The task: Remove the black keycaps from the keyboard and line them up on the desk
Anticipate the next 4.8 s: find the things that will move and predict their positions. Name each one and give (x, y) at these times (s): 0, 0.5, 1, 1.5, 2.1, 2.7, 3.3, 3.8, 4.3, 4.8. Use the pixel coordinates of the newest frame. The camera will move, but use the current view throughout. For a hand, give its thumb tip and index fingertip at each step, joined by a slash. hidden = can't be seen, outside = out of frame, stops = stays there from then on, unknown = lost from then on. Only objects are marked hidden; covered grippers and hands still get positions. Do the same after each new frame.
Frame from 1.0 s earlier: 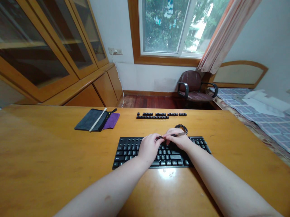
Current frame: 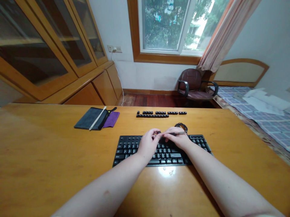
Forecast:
thin metal keycap puller: (175, 133) (171, 135) (171, 136) (171, 135) (173, 106) (172, 113) stops
small black keycap: (159, 133) (161, 134) (164, 135) (162, 134) (171, 111) (171, 116) stops
right hand: (164, 136)/(161, 135) (166, 135)/(161, 132) (164, 137)/(163, 134) (163, 137)/(162, 133) (172, 112)/(172, 110) (172, 117)/(171, 116) (172, 117)/(171, 116) (170, 116)/(169, 114) stops

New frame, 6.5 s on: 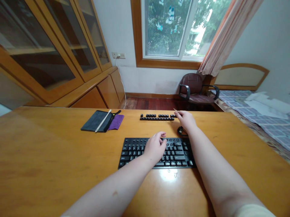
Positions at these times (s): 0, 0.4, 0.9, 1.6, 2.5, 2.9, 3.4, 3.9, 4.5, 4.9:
thin metal keycap puller: (177, 112) (190, 132) (178, 134) (186, 137) (183, 133) (190, 133) (178, 139) (186, 126) (190, 121) (182, 111)
wide black keycap: hidden hidden hidden (176, 144) (170, 140) (165, 141) (169, 138) (183, 125) (185, 122) (179, 111)
left hand: (164, 140)/(165, 134) (175, 153)/(178, 148) (180, 163)/(181, 147) (180, 163)/(181, 147) (171, 146)/(172, 139) (167, 142)/(169, 140) (168, 141)/(169, 136) (174, 152)/(173, 143) (174, 152)/(174, 148) (173, 152)/(174, 148)
right hand: (175, 112)/(175, 114) (185, 132)/(182, 136) (173, 138)/(173, 142) (179, 133)/(181, 143) (182, 130)/(176, 134) (187, 128)/(181, 132) (171, 143)/(169, 137) (184, 127)/(185, 126) (188, 124)/(188, 122) (181, 113)/(181, 111)

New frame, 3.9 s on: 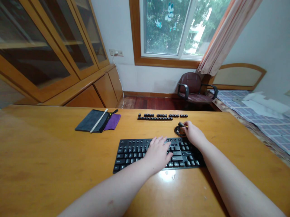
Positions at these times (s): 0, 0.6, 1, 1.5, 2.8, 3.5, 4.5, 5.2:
thin metal keycap puller: (185, 126) (189, 121) (181, 110) (180, 113) (179, 114) (175, 116) stops
wide black keycap: (181, 125) (184, 122) (178, 111) (176, 116) (175, 118) stops
right hand: (183, 128)/(183, 126) (187, 125)/(187, 122) (179, 112)/(179, 110) (177, 119)/(177, 117) (176, 120)/(176, 119) (172, 120)/(170, 116) (173, 120)/(172, 119) (173, 120)/(172, 119)

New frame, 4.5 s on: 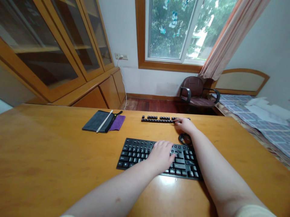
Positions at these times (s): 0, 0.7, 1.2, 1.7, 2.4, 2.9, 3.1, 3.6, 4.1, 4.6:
thin metal keycap puller: (178, 119) (177, 119) (180, 119) (180, 119) (182, 118) (182, 118) (183, 117) (184, 117) (194, 118) (222, 123)
right hand: (176, 123)/(174, 122) (175, 123)/(174, 122) (179, 123)/(178, 122) (178, 123)/(178, 122) (179, 124)/(179, 122) (179, 123)/(179, 121) (181, 122)/(181, 121) (182, 121)/(181, 123) unknown

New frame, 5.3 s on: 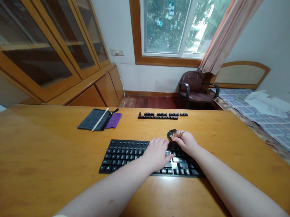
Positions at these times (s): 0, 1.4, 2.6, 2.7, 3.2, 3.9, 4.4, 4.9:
thin metal keycap puller: (178, 136) (184, 133) (184, 141) (184, 140) (185, 143) (190, 143) (188, 132) (184, 129)
left hand: (174, 155)/(170, 144) (170, 146)/(171, 140) (169, 145)/(170, 141) (169, 145)/(170, 141) (166, 138)/(168, 138) (166, 138)/(164, 137) (166, 139)/(166, 137) (166, 139)/(166, 138)
right hand: (172, 138)/(174, 142) (178, 134)/(174, 138) (176, 144)/(171, 144) (176, 144)/(171, 144) (174, 144)/(171, 144) (180, 140)/(173, 139) (192, 124)/(182, 131) (180, 131)/(179, 131)

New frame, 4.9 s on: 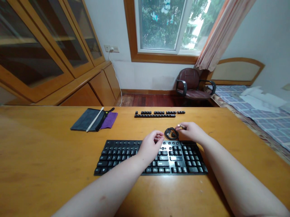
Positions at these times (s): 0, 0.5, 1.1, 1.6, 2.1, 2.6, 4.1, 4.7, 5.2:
thin metal keycap puller: (182, 127) (176, 133) (173, 134) (175, 134) (175, 133) (175, 134) (183, 118) stops
small black keycap: hidden hidden (165, 138) (165, 136) (165, 136) (168, 134) (179, 116) stops
left hand: (163, 138)/(164, 137) (164, 138)/(164, 137) (166, 141)/(168, 137) (164, 140)/(164, 134) (163, 139)/(165, 133) (165, 143)/(165, 137) (165, 144)/(168, 142) stops
right hand: (178, 129)/(176, 129) (174, 136)/(174, 135) (167, 137)/(165, 139) (167, 138)/(166, 137) (167, 136)/(166, 135) (169, 136)/(167, 132) (181, 118)/(180, 116) stops

